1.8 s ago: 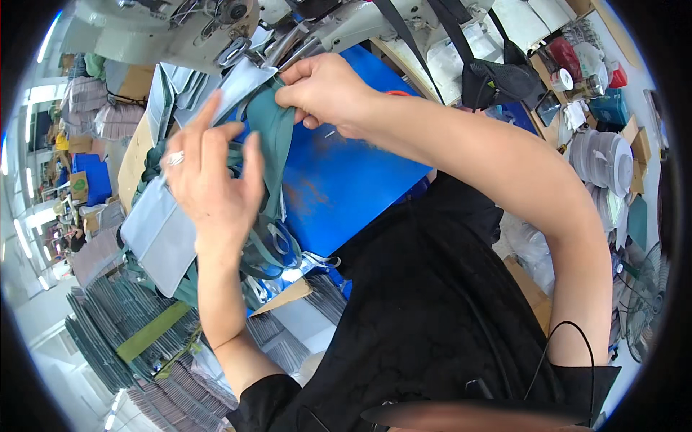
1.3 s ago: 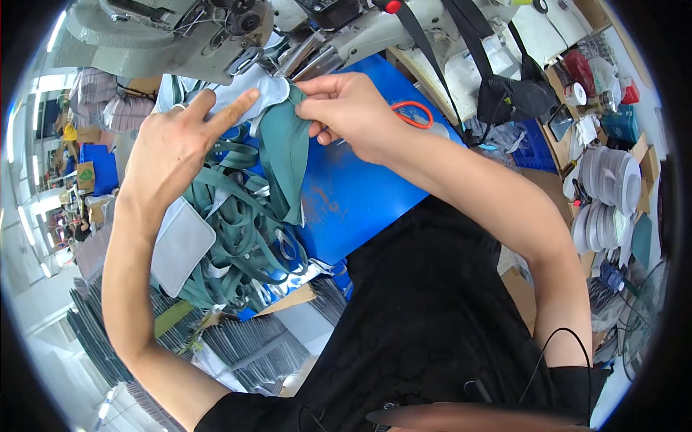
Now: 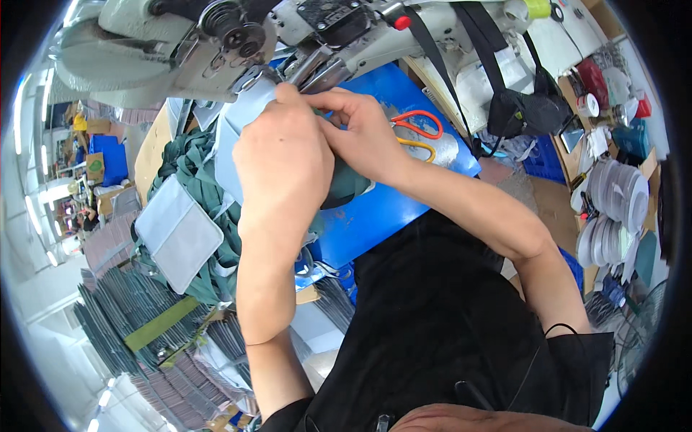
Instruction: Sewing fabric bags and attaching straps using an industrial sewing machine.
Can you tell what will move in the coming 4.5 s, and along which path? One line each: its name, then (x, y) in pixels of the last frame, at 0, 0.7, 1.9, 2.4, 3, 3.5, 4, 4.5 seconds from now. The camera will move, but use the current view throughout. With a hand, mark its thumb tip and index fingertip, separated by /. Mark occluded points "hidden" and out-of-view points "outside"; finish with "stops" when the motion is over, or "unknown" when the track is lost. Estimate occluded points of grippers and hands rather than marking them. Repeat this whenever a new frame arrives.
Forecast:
light gray and green fabric pouch: (270, 146) (277, 154) (250, 131) (285, 154) (262, 168) (268, 167) (280, 168) (312, 161)
left hand: (305, 130)/(291, 104) (335, 172)/(338, 171) (277, 165)/(287, 131) (291, 162)/(283, 124) (215, 161)/(265, 124) (256, 151)/(262, 115) (303, 152)/(290, 113) (377, 183)/(340, 145)
right hand: (306, 123)/(295, 103) (340, 164)/(328, 152) (289, 106)/(296, 101) (302, 126)/(295, 113) (304, 128)/(289, 115) (298, 109)/(293, 105) (317, 128)/(303, 106) (395, 193)/(376, 164)

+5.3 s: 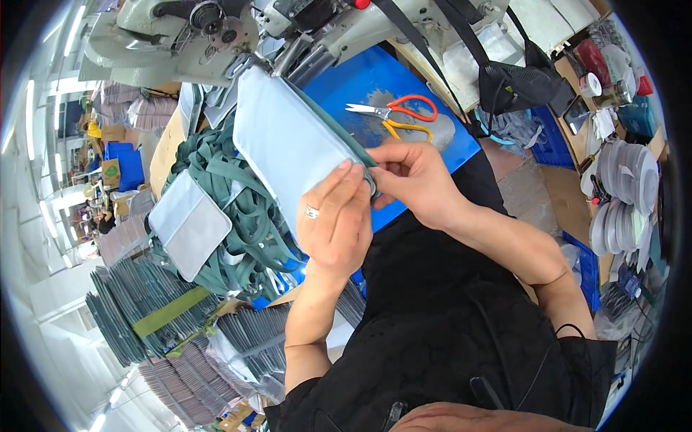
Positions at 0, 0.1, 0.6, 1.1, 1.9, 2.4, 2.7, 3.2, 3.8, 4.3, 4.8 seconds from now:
light gray and green fabric pouch: (294, 151) (283, 151) (248, 129) (261, 120) (230, 121) (209, 155) (234, 166) (271, 153) (237, 152) (233, 128) (221, 129)
left hand: (360, 189)/(362, 179) (358, 187)/(362, 175) (305, 140)/(309, 124) (246, 154)/(248, 103) (228, 143)/(254, 109) (259, 130)/(258, 105) (288, 132)/(279, 105) (306, 130)/(284, 97) (310, 147)/(314, 134) (265, 120)/(263, 89) (245, 140)/(269, 86)
right hand: (367, 174)/(353, 163) (362, 171)/(349, 159) (314, 124)/(301, 116) (284, 99)/(284, 97) (297, 112)/(293, 100) (291, 95)/(294, 90) (297, 102)/(293, 93) (346, 146)/(337, 131) (321, 135)/(309, 125) (283, 96)/(285, 92) (278, 105)/(287, 92)

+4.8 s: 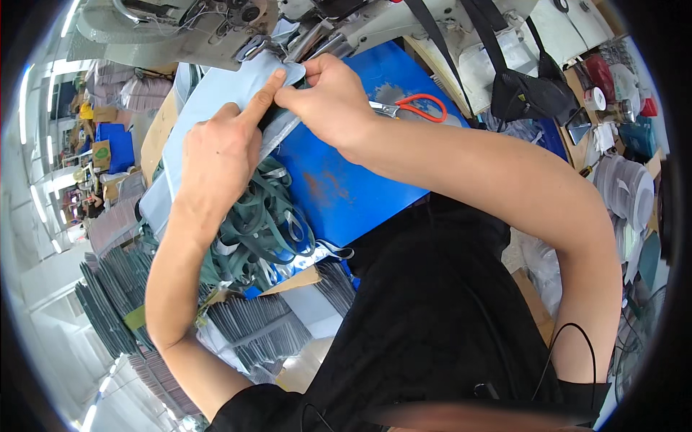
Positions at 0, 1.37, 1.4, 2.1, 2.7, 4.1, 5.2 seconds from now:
light gray and green fabric pouch: (222, 117) (236, 180) (237, 180) (282, 168) (305, 162) (280, 161) (252, 120)
left hand: (247, 130)/(278, 74) (280, 126)/(279, 81) (281, 126)/(279, 81) (318, 99)/(303, 88) (254, 166)/(250, 154) (219, 175)/(216, 159) (209, 148)/(198, 134)
right hand: (285, 94)/(294, 80) (299, 87)/(303, 81) (299, 87)/(303, 81) (310, 83)/(298, 83) (316, 108)/(315, 94) (372, 32)/(369, 46) (333, 69)/(318, 71)

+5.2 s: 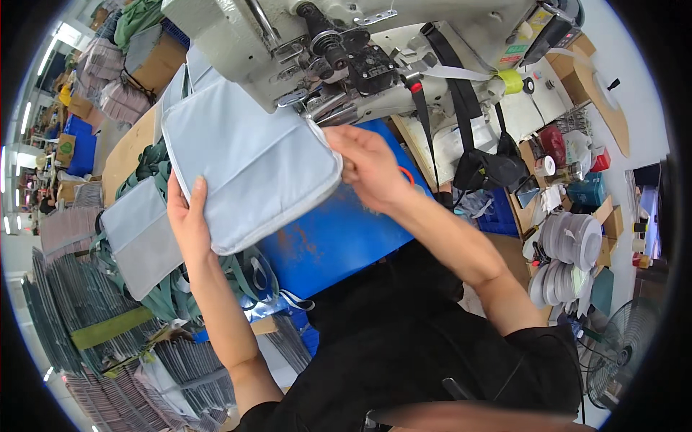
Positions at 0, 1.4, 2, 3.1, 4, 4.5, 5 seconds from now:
light gray and green fabric pouch: (251, 162) (235, 212) (238, 218) (336, 247) (293, 232) (227, 126) (195, 64)
red and yellow handled scissors: (400, 179) (384, 188) (343, 200) (395, 190) (368, 179) (359, 183) (359, 183)
left hand: (201, 178)/(188, 160) (228, 258)/(203, 248) (223, 264)/(198, 251) (214, 268)/(219, 249) (202, 246)/(210, 240) (171, 156)/(179, 154) (201, 27)/(193, 29)
right hand: (339, 133)/(323, 131) (406, 203)/(394, 166) (337, 218)/(341, 192) (383, 227)/(373, 197) (380, 204)/(382, 171) (388, 214)/(388, 192) (388, 213)/(388, 189)

